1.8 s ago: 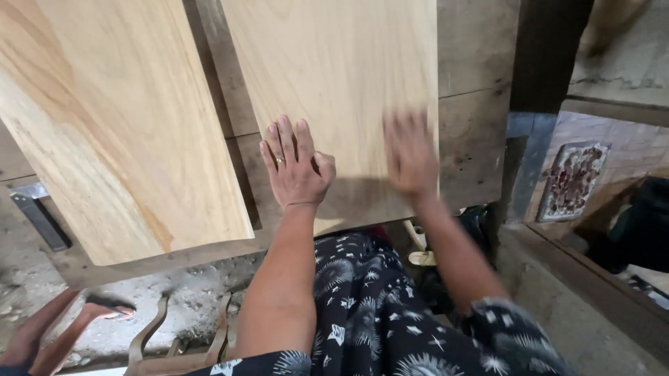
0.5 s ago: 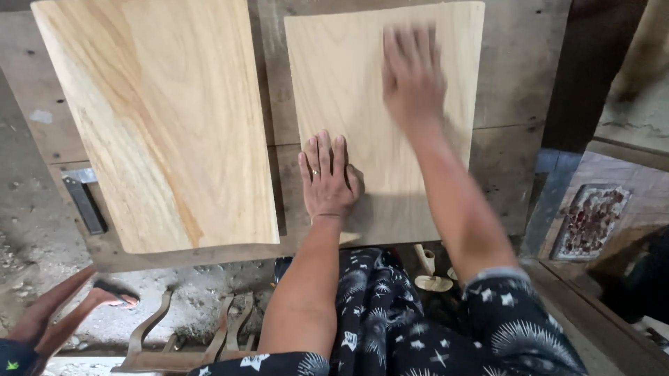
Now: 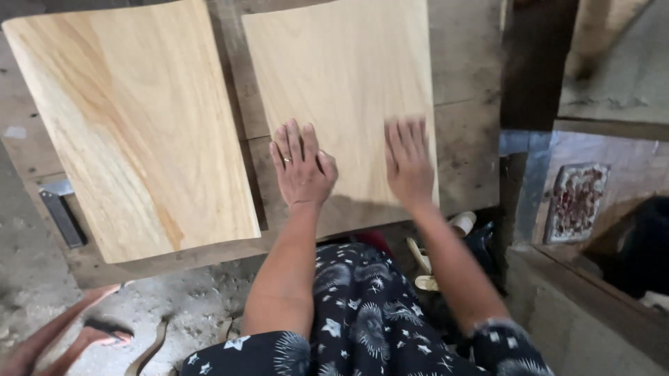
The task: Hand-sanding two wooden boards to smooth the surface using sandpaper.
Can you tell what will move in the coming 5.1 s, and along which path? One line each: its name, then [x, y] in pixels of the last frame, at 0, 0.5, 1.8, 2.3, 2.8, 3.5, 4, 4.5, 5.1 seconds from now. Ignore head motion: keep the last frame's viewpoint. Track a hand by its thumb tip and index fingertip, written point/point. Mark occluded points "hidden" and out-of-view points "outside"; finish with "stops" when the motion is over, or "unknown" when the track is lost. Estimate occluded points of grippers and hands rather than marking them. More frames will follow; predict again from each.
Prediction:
pale plain wooden board: [347, 110] [346, 108] [347, 101] [346, 97] [346, 96] [343, 94] [345, 95] [343, 94] [354, 96]
small brown sandpaper piece: [406, 136] [415, 194] outside outside outside [431, 15] [425, 48] [431, 73] [438, 202]
left hand: [320, 153]/[308, 125] [348, 143]/[333, 119] [347, 141]/[334, 113] [346, 139]/[334, 110] [346, 138]/[332, 109] [347, 139]/[332, 109] [349, 139]/[333, 111] [347, 140]/[332, 110] [350, 140]/[336, 113]
right hand: [387, 150]/[387, 127] [404, 206]/[401, 185] [406, 13]/outside [414, 19]/outside [419, 8]/outside [433, 16]/[424, 4] [413, 61]/[412, 36] [416, 80]/[417, 54] [424, 211]/[426, 187]

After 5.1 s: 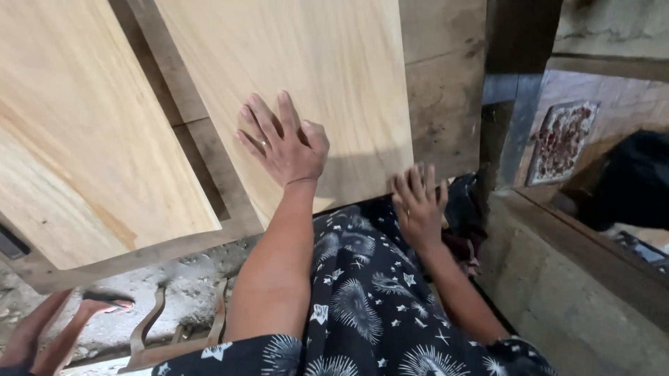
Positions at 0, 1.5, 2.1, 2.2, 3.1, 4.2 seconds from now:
pale plain wooden board: [303, 68] [293, 79] [298, 79] [293, 82] [298, 89] [298, 102]
small brown sandpaper piece: [410, 184] [370, 31] hidden hidden hidden hidden
left hand: [305, 121]/[284, 93] [300, 124]/[275, 97] [301, 124]/[277, 96] [299, 122]/[276, 96] [299, 125]/[276, 99] [304, 169]/[286, 139]
right hand: [395, 195]/[396, 168] [360, 54]/[358, 27] [354, 32]/[353, 3] [354, 48]/[353, 19] unknown

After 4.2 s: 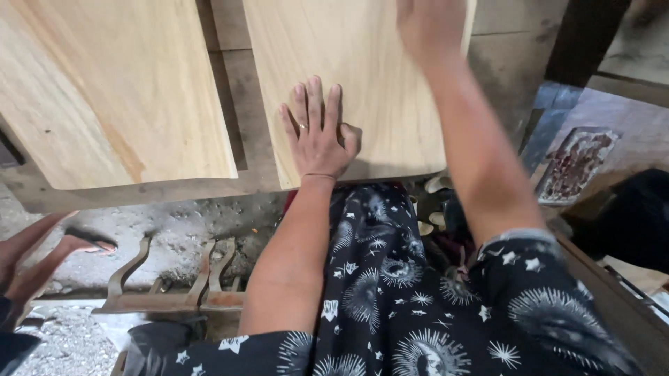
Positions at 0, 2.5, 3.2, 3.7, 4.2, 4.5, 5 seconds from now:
pale plain wooden board: [358, 44] [349, 24] [345, 7] [349, 1] [350, 20] [344, 10] [338, 10]
small brown sandpaper piece: hidden hidden outside [355, 138] [363, 155] [368, 164] [375, 108]
left hand: [343, 124]/[336, 84] [332, 118]/[325, 82] [289, 58]/[285, 13] [290, 51]/[283, 12] [278, 69]/[272, 20] [277, 53]/[270, 15] [268, 59]/[265, 18]

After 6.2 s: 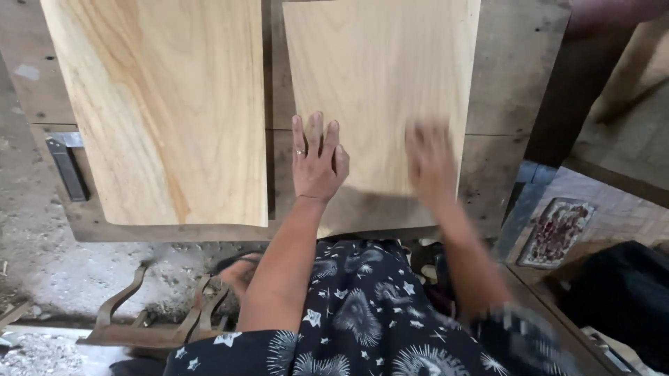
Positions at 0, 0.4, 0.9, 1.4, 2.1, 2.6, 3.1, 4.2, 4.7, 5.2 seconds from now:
pale plain wooden board: [380, 115] [381, 114] [385, 113] [383, 115] [398, 77] [390, 80] [391, 79] [381, 86] [379, 87] [379, 94]
small brown sandpaper piece: [428, 139] [434, 51] [439, 151] [433, 153] [425, 132] outside [410, 15] [322, 121] [297, 94] [311, 109]
left hand: [339, 145]/[337, 121] [340, 141]/[345, 119] [307, 117]/[287, 86] [312, 118]/[317, 92] [363, 144]/[361, 115] [350, 147]/[357, 119] [350, 146]/[354, 117] [329, 175]/[289, 138] [330, 174]/[289, 139] [292, 175]/[289, 146]
right hand: [412, 151]/[406, 130] [417, 71]/[413, 46] [417, 162]/[414, 141] [403, 164]/[411, 141] [403, 138]/[402, 115] outside [386, 38]/[385, 8] [303, 134]/[299, 107] [279, 104]/[273, 76] [298, 127]/[290, 104]

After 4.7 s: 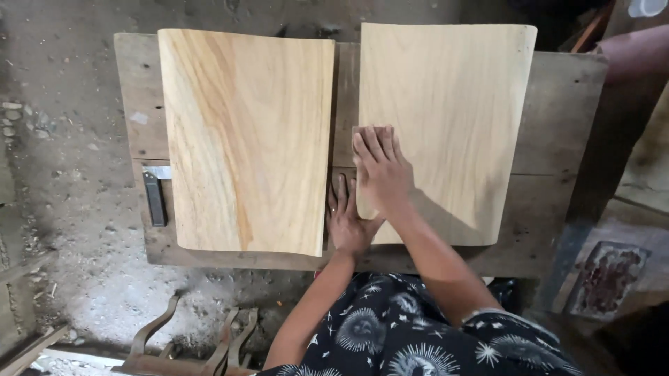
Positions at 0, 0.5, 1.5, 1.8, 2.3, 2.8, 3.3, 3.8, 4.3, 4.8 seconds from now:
pale plain wooden board: [439, 136] [440, 143] [430, 161] [431, 157] [431, 159] [433, 158] [434, 142] [440, 138] [439, 125] [440, 126]
small brown sandpaper piece: [373, 142] [383, 155] [377, 138] [376, 181] [386, 244] [399, 207] [411, 170] [425, 210] [457, 50] [455, 210]
left hand: [389, 212]/[354, 179] [356, 212]/[353, 186] [348, 221]/[356, 194] [351, 216]/[343, 188] [363, 221]/[359, 190] [367, 207]/[350, 188] [378, 205]/[355, 187] [397, 200]/[395, 188] [410, 185]/[419, 164] [410, 185]/[417, 163]
right hand: [356, 150]/[354, 128] [370, 170]/[364, 150] [361, 160]/[359, 136] [365, 195]/[356, 175] [369, 258]/[365, 237] unknown

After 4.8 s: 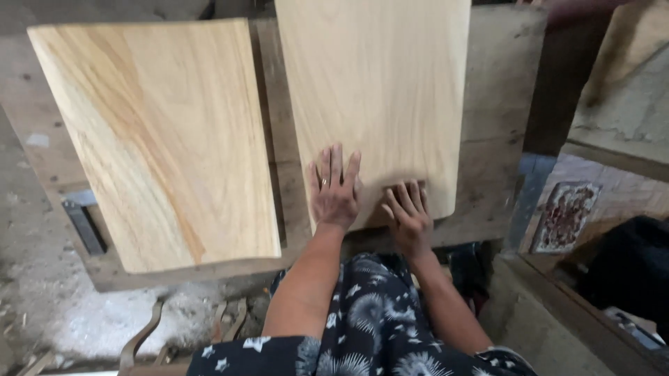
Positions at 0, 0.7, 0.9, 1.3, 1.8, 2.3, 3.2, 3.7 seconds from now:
pale plain wooden board: [376, 110] [384, 110] [384, 111] [386, 109] [387, 109] [386, 107] [381, 158] [381, 158]
small brown sandpaper piece: [406, 194] [433, 207] [441, 156] [450, 70] [459, 30] [451, 201] [402, 205] [361, 235]
left hand: [356, 176]/[360, 152] [359, 176]/[363, 151] [359, 174]/[364, 150] [361, 174]/[366, 148] [360, 174]/[362, 149] [361, 174]/[365, 149] [243, 191]/[208, 184] [139, 209]/[52, 202]
right hand: [384, 203]/[387, 188] [414, 216]/[411, 194] [427, 163]/[421, 146] [442, 88]/[434, 64] [447, 52]/[445, 23] [438, 215]/[435, 196] [379, 214]/[384, 196] [336, 240]/[336, 224]

